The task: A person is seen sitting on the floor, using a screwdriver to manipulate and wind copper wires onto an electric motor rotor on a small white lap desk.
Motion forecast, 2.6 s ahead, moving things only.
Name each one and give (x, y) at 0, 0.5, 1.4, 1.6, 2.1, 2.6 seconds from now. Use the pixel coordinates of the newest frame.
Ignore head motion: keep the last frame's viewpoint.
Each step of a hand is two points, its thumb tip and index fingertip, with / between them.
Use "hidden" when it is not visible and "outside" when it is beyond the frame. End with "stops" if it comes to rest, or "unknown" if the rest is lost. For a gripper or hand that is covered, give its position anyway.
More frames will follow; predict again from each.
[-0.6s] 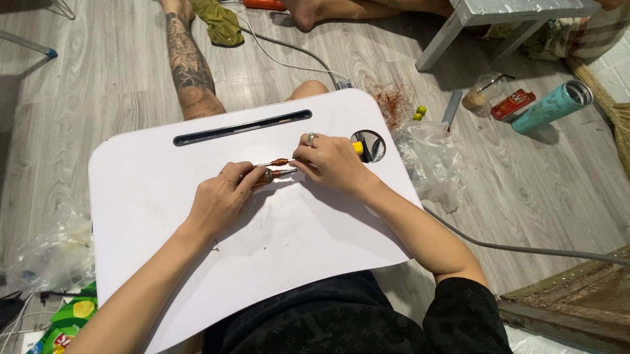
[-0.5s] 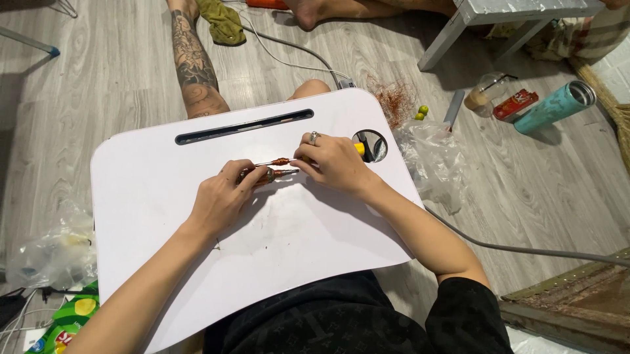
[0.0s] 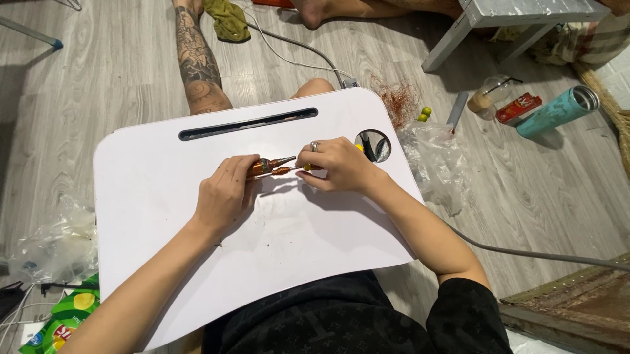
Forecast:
screwdriver with amber and yellow handle: (307, 167) (313, 167) (307, 148) (307, 147) (305, 164) (309, 165)
right hand: (299, 171)/(303, 168) (302, 176)/(300, 169) (313, 152)/(307, 131) (314, 155)/(313, 140) (305, 174)/(303, 158) (310, 171)/(307, 159)

